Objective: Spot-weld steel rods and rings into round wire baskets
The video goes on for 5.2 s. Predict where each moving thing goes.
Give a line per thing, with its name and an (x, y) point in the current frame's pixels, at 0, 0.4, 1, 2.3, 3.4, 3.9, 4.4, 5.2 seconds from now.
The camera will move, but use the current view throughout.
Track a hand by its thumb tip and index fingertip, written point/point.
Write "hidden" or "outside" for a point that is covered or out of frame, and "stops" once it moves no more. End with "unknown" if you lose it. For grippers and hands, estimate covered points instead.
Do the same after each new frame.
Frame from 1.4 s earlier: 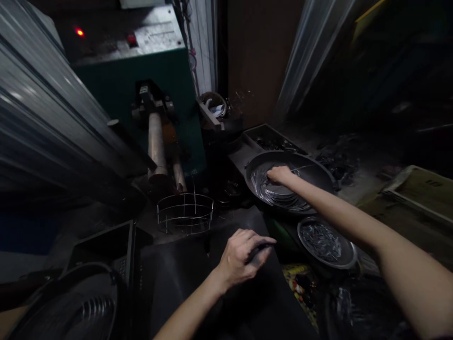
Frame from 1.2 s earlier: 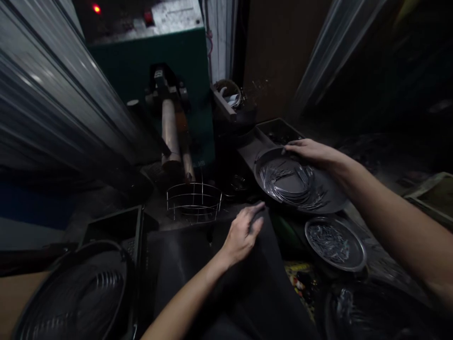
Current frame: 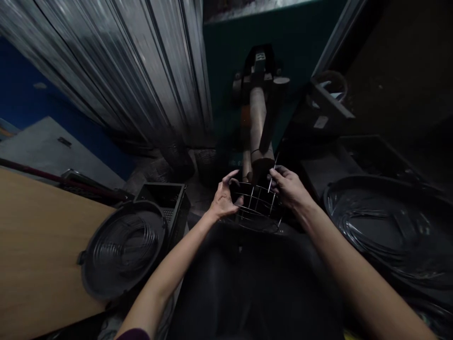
round wire basket: (256, 205) (250, 203) (248, 201) (266, 287) (258, 282) (261, 275) (259, 218) (260, 200)
curved steel rod: (273, 170) (258, 178) (256, 180) (256, 221) (274, 228) (276, 221) (276, 181) (261, 179)
left hand: (241, 200)/(234, 170) (234, 197)/(221, 173) (232, 194)/(221, 171) (266, 246)/(268, 233) (250, 260)/(253, 247) (242, 285)/(251, 263) (244, 223)/(236, 197) (242, 199)/(234, 171)
right hand: (268, 166)/(272, 169) (252, 166)/(263, 170) (251, 162)/(258, 167) (256, 200)/(245, 194) (248, 275)/(250, 272) (247, 257)/(253, 256) (259, 188)/(268, 188) (251, 168)/(262, 169)

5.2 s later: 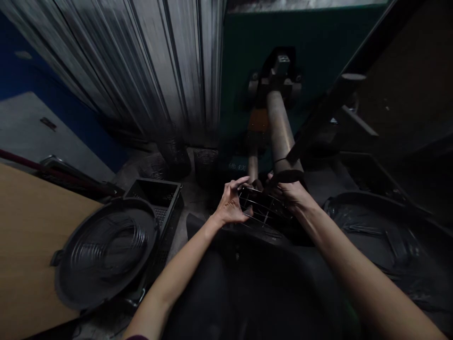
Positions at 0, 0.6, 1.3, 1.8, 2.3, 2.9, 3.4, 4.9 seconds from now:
round wire basket: (265, 210) (261, 211) (256, 208) (278, 240) (278, 275) outside (271, 336) (268, 317)
left hand: (249, 207)/(246, 178) (245, 206)/(241, 189) (241, 200)/(236, 183) (251, 230)/(254, 212) (268, 242)/(266, 250) (240, 233)/(247, 225) (248, 201)/(251, 199) (253, 195)/(250, 196)
right hand: (265, 176)/(274, 178) (270, 171)/(280, 176) (262, 167)/(270, 170) (271, 219)/(269, 220) (324, 242)/(303, 226) (283, 244)/(264, 223) (286, 209)/(271, 194) (292, 217)/(290, 226)

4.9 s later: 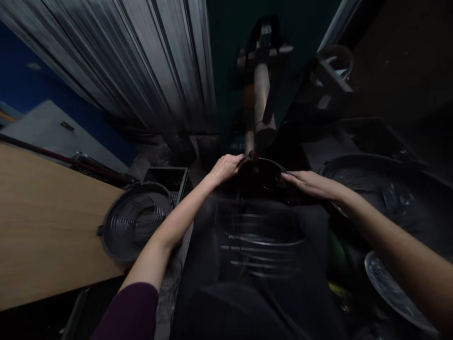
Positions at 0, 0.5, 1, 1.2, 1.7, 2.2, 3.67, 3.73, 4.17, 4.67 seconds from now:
round wire basket: (260, 244) (251, 228) (249, 190) (238, 186) (231, 182) (225, 178) (221, 175) (221, 175) (229, 183) (235, 199)
short steel pin: hidden hidden hidden hidden (276, 180) (258, 164) (256, 160) (252, 159) hidden hidden
left hand: (246, 159)/(244, 162) (217, 211)/(225, 220) (221, 179)/(226, 184) (219, 174)/(225, 178) (212, 175)/(215, 170) (206, 172)/(210, 168) (204, 159)/(209, 158) (204, 159)/(209, 158) (235, 222)/(231, 215) (212, 184)/(216, 188)
right hand: (279, 173)/(279, 181) (311, 187)/(300, 184) unknown

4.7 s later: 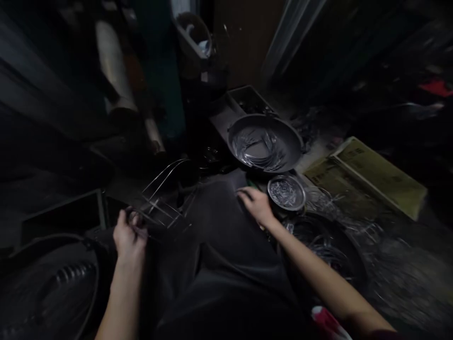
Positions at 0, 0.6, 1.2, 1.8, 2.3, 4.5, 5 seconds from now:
round wire basket: (163, 208) (139, 200) (133, 199) (131, 198) (132, 200) hidden hidden
round wire basket: hidden hidden hidden hidden hidden outside (188, 217)
left hand: (124, 208)/(130, 210) (112, 199)/(127, 197) (99, 201)/(117, 197) (96, 194)/(115, 190) (97, 191)/(112, 187) outside (175, 211)/(177, 213)
right hand: (240, 195)/(236, 193) (276, 181)/(275, 181) (156, 166)/(167, 166) (156, 164)/(164, 163) (163, 160)/(171, 162) unknown

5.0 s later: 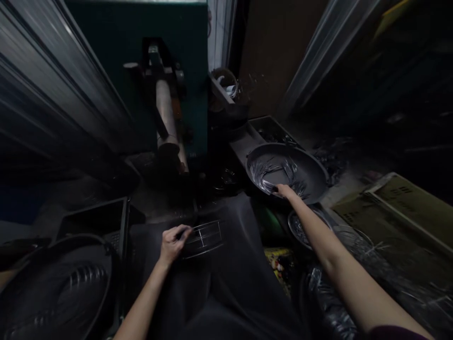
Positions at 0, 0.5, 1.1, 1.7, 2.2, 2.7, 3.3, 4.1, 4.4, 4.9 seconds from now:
round wire basket: (201, 238) (190, 243) (184, 249) (193, 223) (185, 201) (184, 192) (190, 192) (185, 195) stops
curved steel rod: (272, 188) (281, 181) (198, 200) (177, 189) (165, 179) (165, 176) (174, 173) (192, 155) stops
curved steel rod: hidden hidden hidden hidden hidden hidden hidden hidden (287, 175) (275, 186)
left hand: (190, 230)/(191, 231) (226, 221)/(230, 207) (206, 230)/(213, 227) (190, 225)/(170, 205) (181, 206)/(160, 183) (177, 196)/(154, 171) (178, 193)/(162, 170) unknown
right hand: (272, 191)/(273, 189) (278, 152)/(282, 158) (201, 210)/(206, 214) (181, 182)/(187, 179) (172, 165)/(181, 166) (172, 159)/(183, 162) (171, 156)/(175, 161) (278, 194)/(275, 189) (289, 174)/(286, 172) (287, 132)/(304, 135)

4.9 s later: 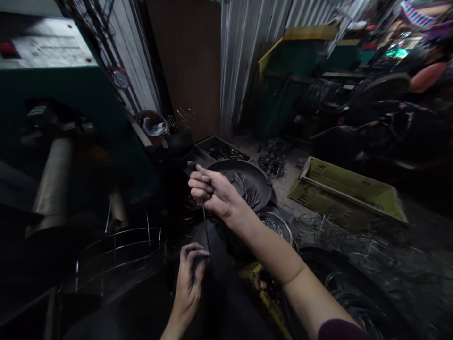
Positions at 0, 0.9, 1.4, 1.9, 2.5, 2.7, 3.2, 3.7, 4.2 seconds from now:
round wire basket: (120, 262) (120, 262) (125, 261) (126, 259) (128, 256) (127, 254) (133, 253) (171, 339) (171, 339)
curved steel rod: (108, 217) (108, 217) (100, 249) (94, 236) (96, 233) (97, 230) (105, 225) (136, 240) (129, 271)
curved steel rod: (205, 222) (163, 242) (127, 209) (107, 234) (108, 230) (109, 229) (124, 227) (133, 233) (142, 263)
left hand: (203, 259)/(210, 254) (177, 262)/(189, 267) (97, 293)/(60, 261) (96, 274)/(51, 263) (96, 270)/(53, 259) (95, 269)/(53, 257) (96, 271)/(58, 252) outside (128, 297)/(146, 276)
right hand: (196, 169)/(206, 172) (152, 209)/(151, 211) (114, 216)/(127, 208) (86, 225)/(112, 220) (90, 223)/(108, 218) (95, 222)/(111, 218) (108, 212)/(113, 210) (166, 265)/(172, 257) (135, 245)/(127, 244)

